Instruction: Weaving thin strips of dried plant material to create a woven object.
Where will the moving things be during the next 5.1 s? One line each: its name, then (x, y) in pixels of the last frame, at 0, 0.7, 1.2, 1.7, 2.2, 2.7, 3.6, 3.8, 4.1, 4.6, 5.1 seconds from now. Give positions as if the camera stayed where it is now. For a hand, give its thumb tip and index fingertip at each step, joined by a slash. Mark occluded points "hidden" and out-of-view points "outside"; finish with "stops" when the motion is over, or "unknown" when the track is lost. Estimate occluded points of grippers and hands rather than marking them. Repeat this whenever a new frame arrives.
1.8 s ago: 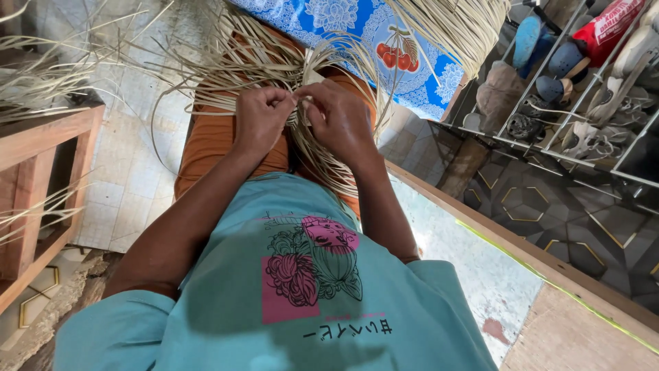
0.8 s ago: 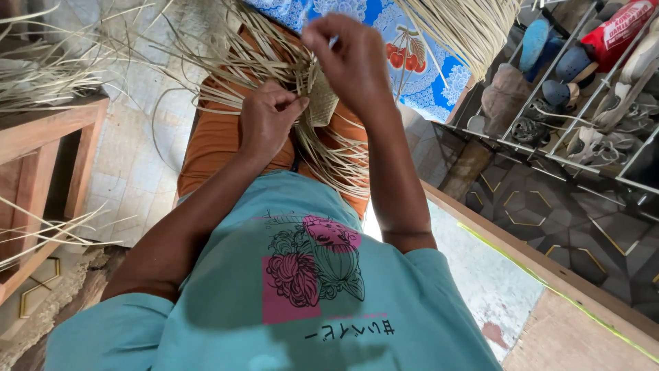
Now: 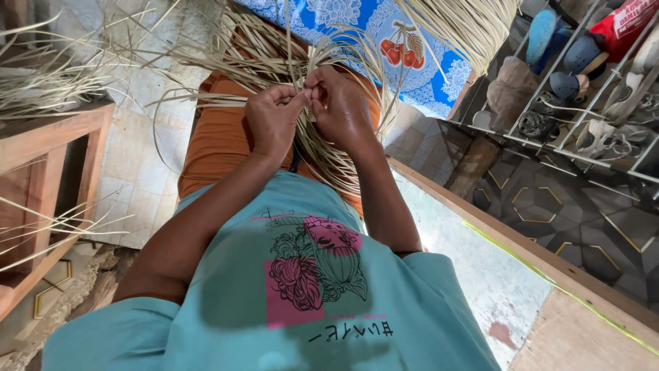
partly woven straw piece with long loose strips: (308, 89) (310, 91) (311, 90) (324, 93) (320, 94) (315, 94) (308, 102) (305, 103) (296, 97) (298, 98) (305, 103)
left hand: (309, 91)/(305, 97) (306, 94)/(306, 86) (311, 90)/(301, 94) (236, 114)/(233, 120) (312, 95)/(304, 108) (295, 130)/(295, 134) (291, 115)/(289, 117) (291, 119)/(290, 121) (288, 116)/(291, 115) (281, 120)/(284, 124) (287, 126)/(290, 130)
right hand: (314, 98)/(308, 87) (316, 96)/(314, 88) (307, 92)/(315, 98) (235, 109)/(239, 107) (217, 136)/(222, 146) (325, 88)/(323, 79) (319, 103)/(319, 92) (317, 107)/(311, 104) (291, 106)/(288, 106) (285, 117)/(285, 112) (297, 140)/(301, 142)

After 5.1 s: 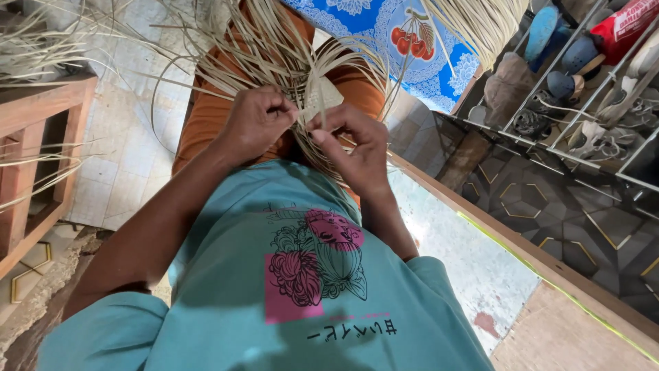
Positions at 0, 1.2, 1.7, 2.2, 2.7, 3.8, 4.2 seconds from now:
partly woven straw piece with long loose strips: (316, 92) (315, 99) (305, 96) (305, 97) (316, 93) (313, 103) (313, 106)
right hand: (308, 132)/(312, 134) (311, 137)/(319, 138) (294, 73)/(295, 85) (296, 101)/(305, 99) (302, 133)/(316, 139) (311, 108)/(311, 108) (315, 107)/(316, 96)

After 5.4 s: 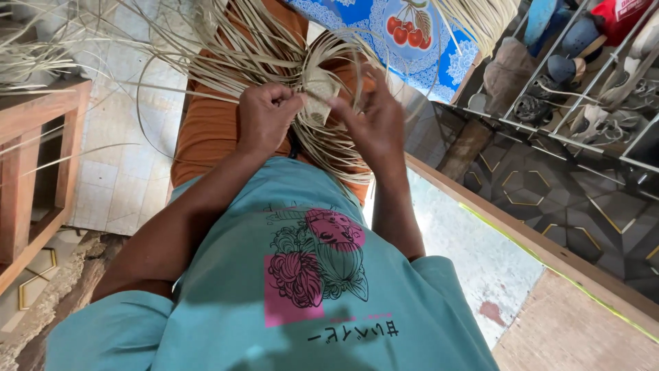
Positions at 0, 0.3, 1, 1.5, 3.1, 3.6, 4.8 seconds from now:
partly woven straw piece with long loose strips: (314, 91) (318, 84) (317, 93) (319, 91) (328, 87) (328, 89) (310, 98)
left hand: (303, 94)/(301, 105) (312, 93)/(300, 78) unknown
right hand: (318, 102)/(356, 74) (317, 127)/(324, 112) (322, 152)/(324, 154) (309, 144)/(320, 152) (255, 101)/(269, 90) (218, 164)/(203, 167) (324, 103)/(329, 85)

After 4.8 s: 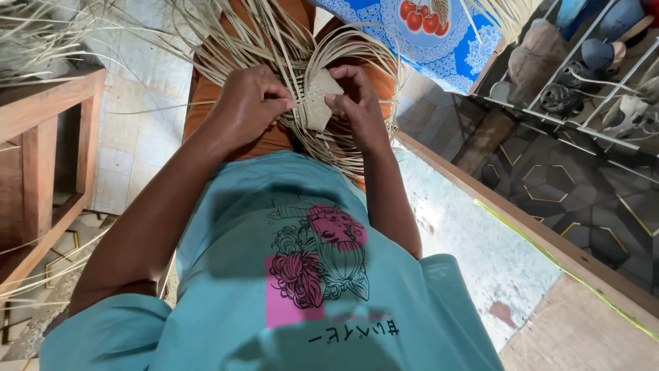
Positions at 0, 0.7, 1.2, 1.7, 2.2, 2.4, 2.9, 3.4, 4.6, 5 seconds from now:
partly woven straw piece with long loose strips: (315, 93) (329, 82) (317, 83) (302, 76) (314, 74) (314, 82) (322, 84) (325, 84) (300, 80) (303, 77)
left hand: (295, 103)/(292, 102) (308, 91)/(307, 93) (302, 90)/(299, 96) (296, 97)/(296, 99) (296, 102)/(297, 101) (299, 99)/(298, 104) (300, 101)/(305, 103) (303, 104)/(309, 106) (302, 101)/(302, 103) (301, 96)/(303, 99)
right hand: (329, 98)/(335, 79) (345, 87)/(362, 59) (315, 81)/(309, 74) (299, 82)/(295, 84) (297, 118)/(304, 107) (308, 137)/(330, 82) (322, 127)/(313, 126) (321, 129)/(309, 124) (279, 91)/(277, 89) (290, 95)/(305, 99)

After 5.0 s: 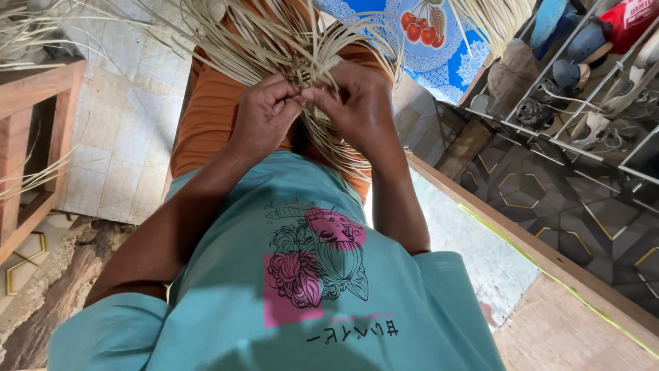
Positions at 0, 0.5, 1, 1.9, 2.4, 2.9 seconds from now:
partly woven straw piece with long loose strips: (313, 76) (329, 79) (333, 80) (322, 79) stops
left hand: (308, 95)/(310, 98) (312, 97)/(312, 102) (313, 100)/(314, 102) (308, 91)/(307, 99) (313, 89)/(316, 83) (311, 86)/(304, 102)
right hand: (301, 93)/(315, 98) (326, 124)/(340, 126) (317, 126)/(320, 122) (323, 85)/(326, 80) (329, 86)/(323, 77) (318, 70)/(319, 64)

